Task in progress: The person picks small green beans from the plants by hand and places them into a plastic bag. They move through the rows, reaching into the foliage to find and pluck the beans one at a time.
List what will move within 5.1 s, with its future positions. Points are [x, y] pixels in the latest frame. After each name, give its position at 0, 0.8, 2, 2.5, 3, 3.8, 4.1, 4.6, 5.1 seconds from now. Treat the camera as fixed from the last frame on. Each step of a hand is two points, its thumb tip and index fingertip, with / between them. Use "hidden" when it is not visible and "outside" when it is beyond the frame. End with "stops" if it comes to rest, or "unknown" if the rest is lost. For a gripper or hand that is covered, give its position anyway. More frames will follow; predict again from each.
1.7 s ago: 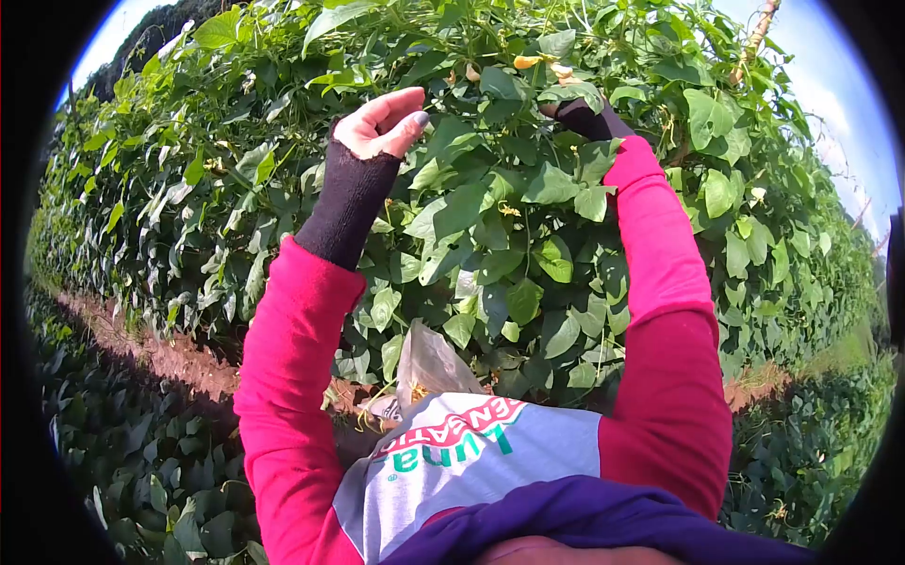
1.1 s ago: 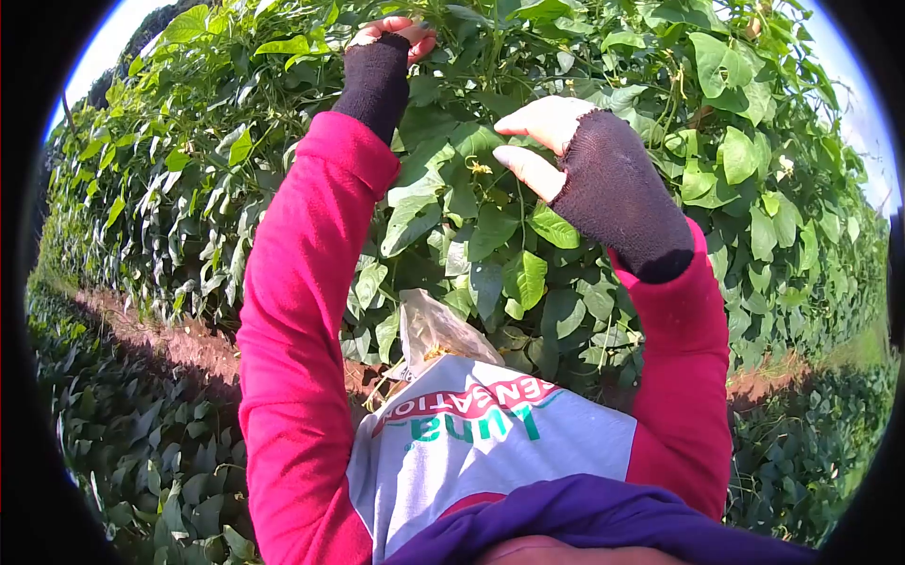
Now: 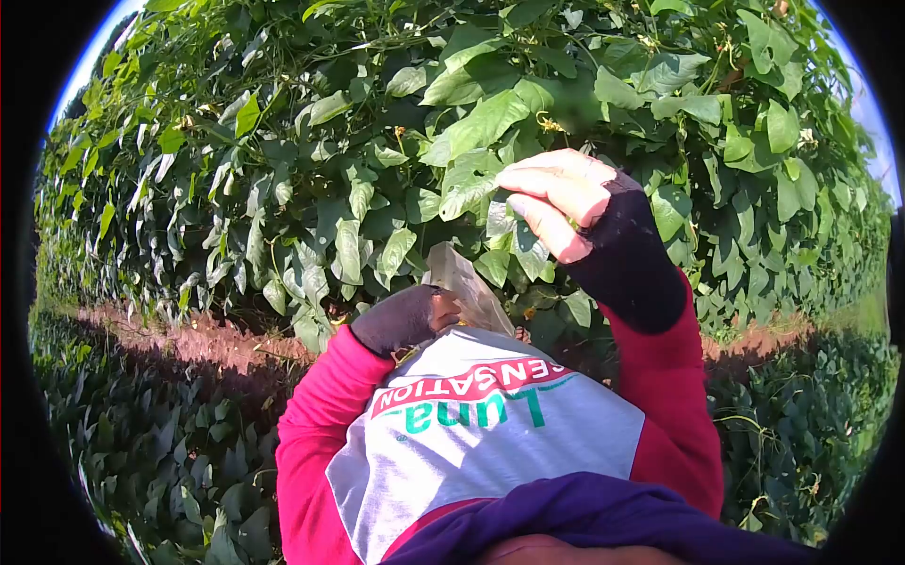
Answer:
left hand: [453, 319]/[460, 309] [390, 145]/[393, 123] [350, 230]/[362, 224] [372, 316]/[379, 310] [355, 318]/[365, 310] [317, 270]/[324, 261] [356, 180]/[365, 161] [414, 153]/[414, 146] [408, 173]/[400, 177]
right hand: [530, 203]/[515, 182] [414, 137]/[414, 119] [411, 156]/[413, 147] [412, 153]/[422, 150] [376, 320]/[382, 313] [405, 175]/[412, 148] [410, 141]/[421, 126] [429, 154]/[428, 148] [418, 166]/[417, 159]

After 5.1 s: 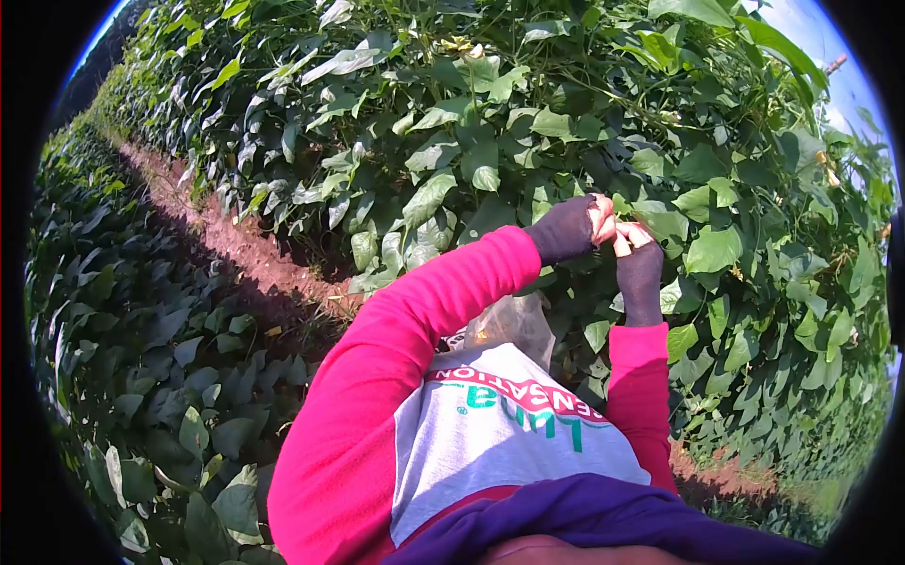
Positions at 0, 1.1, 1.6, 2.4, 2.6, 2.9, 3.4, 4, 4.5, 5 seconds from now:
left hand: [605, 233]/[598, 232] [449, 56]/[451, 49] [423, 49]/[427, 45] [414, 67]/[420, 38] [414, 71]/[416, 31] [380, 157]/[390, 150] [353, 259]/[356, 256] [327, 81]/[337, 72] [424, 45]/[422, 42] [413, 44]/[417, 44]
right hand: [617, 233]/[617, 226] [480, 51]/[483, 51] [401, 235]/[404, 229] [430, 80]/[450, 50] [430, 81]/[450, 52] [452, 82]/[484, 53] [327, 121]/[327, 107] [404, 34]/[417, 10] [375, 86]/[384, 68] [356, 93]/[361, 79]

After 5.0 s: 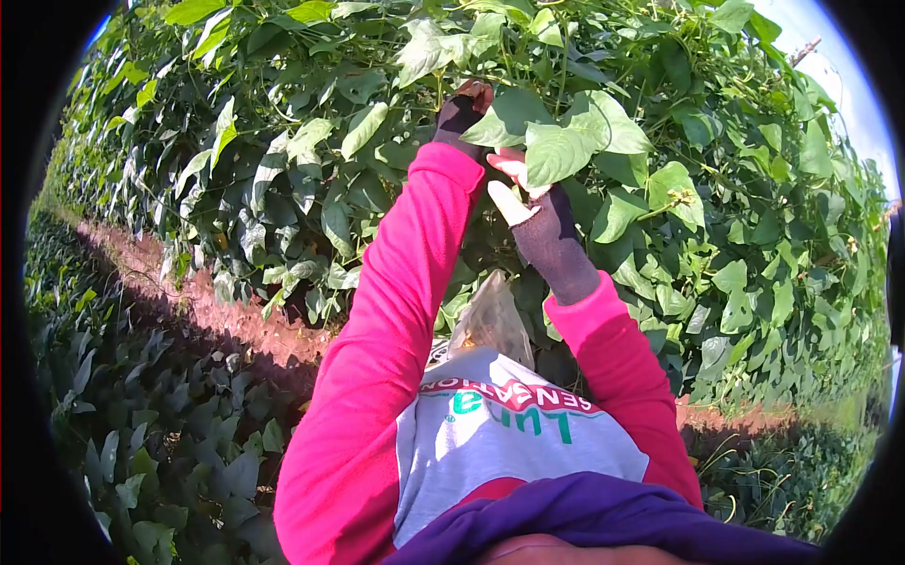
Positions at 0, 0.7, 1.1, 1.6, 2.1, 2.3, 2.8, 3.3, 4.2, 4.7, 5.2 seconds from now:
left hand: [476, 86]/[480, 85] [466, 128]/[476, 120] [412, 281]/[420, 281] [377, 334]/[385, 329] [273, 193]/[273, 180] [313, 98]/[324, 82] [334, 89]/[337, 79] [303, 98]/[307, 86] [388, 37]/[391, 27] [373, 305]/[373, 302] [295, 123]/[298, 104]
right hand: [494, 186]/[495, 164] [486, 94]/[471, 95] [489, 87]/[481, 88] [483, 121]/[484, 119] [364, 315]/[365, 311] [320, 302]/[322, 293] [352, 115]/[350, 102] [427, 32]/[429, 24] [405, 34]/[406, 28] [397, 30]/[396, 24] [362, 89]/[375, 69]

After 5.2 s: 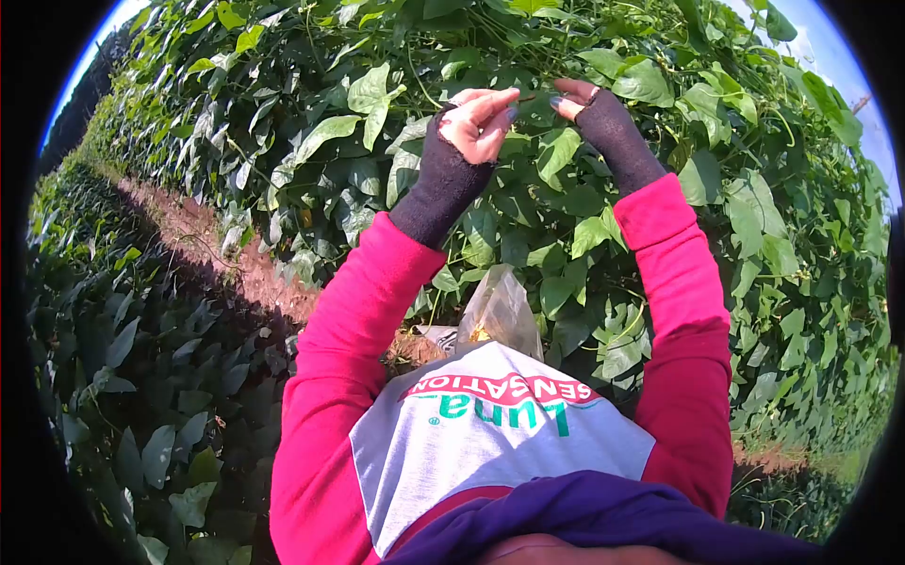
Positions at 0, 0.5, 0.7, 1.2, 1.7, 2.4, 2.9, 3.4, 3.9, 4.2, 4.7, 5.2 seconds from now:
left hand: [514, 120]/[517, 100] [539, 137]/[540, 117] [521, 132]/[525, 116] [396, 312]/[404, 303] [314, 251]/[324, 244] [295, 15]/[304, 3] [296, 36]/[303, 28] [312, 267]/[315, 266] [273, 221]/[279, 219] [229, 220]/[234, 218] [222, 218]/[227, 212] [250, 122]/[256, 116]
right hand: [555, 101]/[559, 82] [562, 126]/[560, 108] [566, 124]/[564, 106] [361, 114]/[347, 102] [374, 8]/[380, 3] [328, 8]/[330, 3] [319, 20]/[321, 17] [292, 77]/[294, 70] [338, 130]/[343, 128] [341, 120]/[346, 117] [315, 153]/[316, 149] [283, 250]/[285, 246]

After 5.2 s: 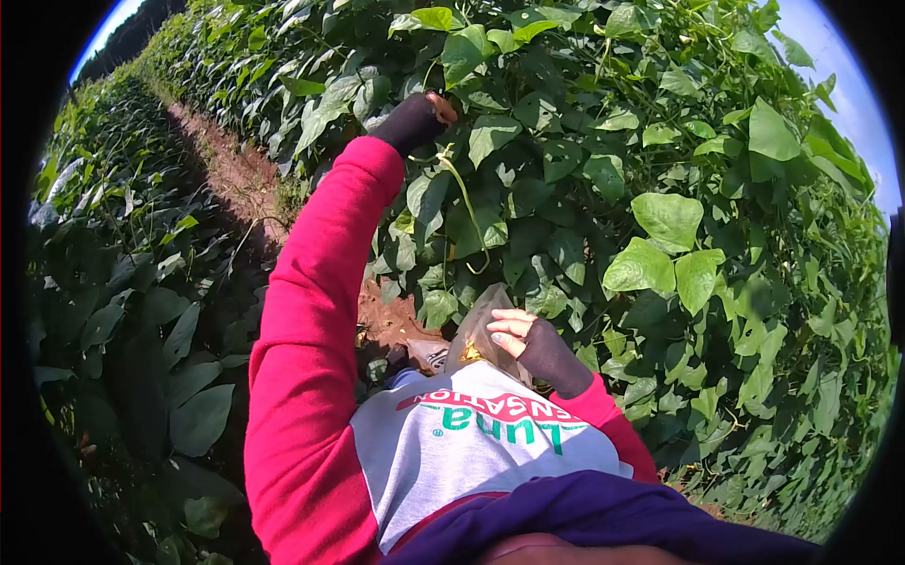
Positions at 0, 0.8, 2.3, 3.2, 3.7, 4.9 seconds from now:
left hand: [445, 127]/[451, 121] [422, 122]/[424, 117] [238, 106]/[243, 105] [297, 54]/[305, 46] [293, 38]/[307, 23] [312, 46]/[323, 38]
right hand: [498, 341]/[492, 331] [387, 273]/[387, 264] [291, 20]/[292, 17] [272, 55]/[268, 50] [308, 40]/[317, 34] [305, 48]/[309, 45]

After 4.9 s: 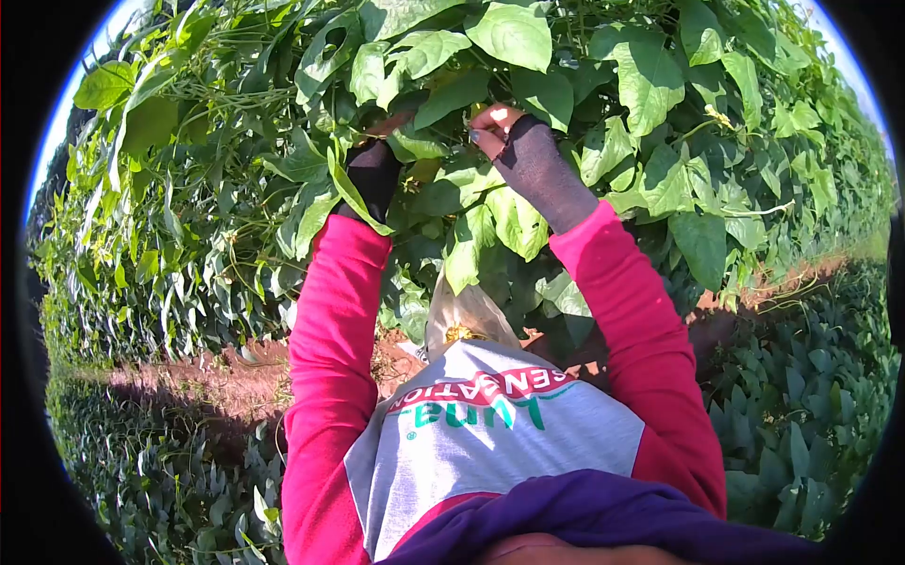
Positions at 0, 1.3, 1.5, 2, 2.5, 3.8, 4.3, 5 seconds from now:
small yellow-green leaf: hidden [423, 159] [440, 233] [474, 303] [566, 288] hidden hidden hidden
left hand: [416, 133]/[415, 111] [407, 184]/[421, 190] [418, 232]/[432, 244] [457, 309]/[458, 319] [470, 313]/[470, 308] [505, 45]/[510, 45] [540, 108]/[554, 96] [502, 101]/[515, 88]
right hand: [477, 135]/[478, 127] [470, 145]/[468, 134] [450, 216]/[448, 184] [485, 290]/[481, 283] [565, 280]/[566, 271] [618, 189]/[606, 169] [543, 82]/[547, 55] [538, 79]/[534, 64]

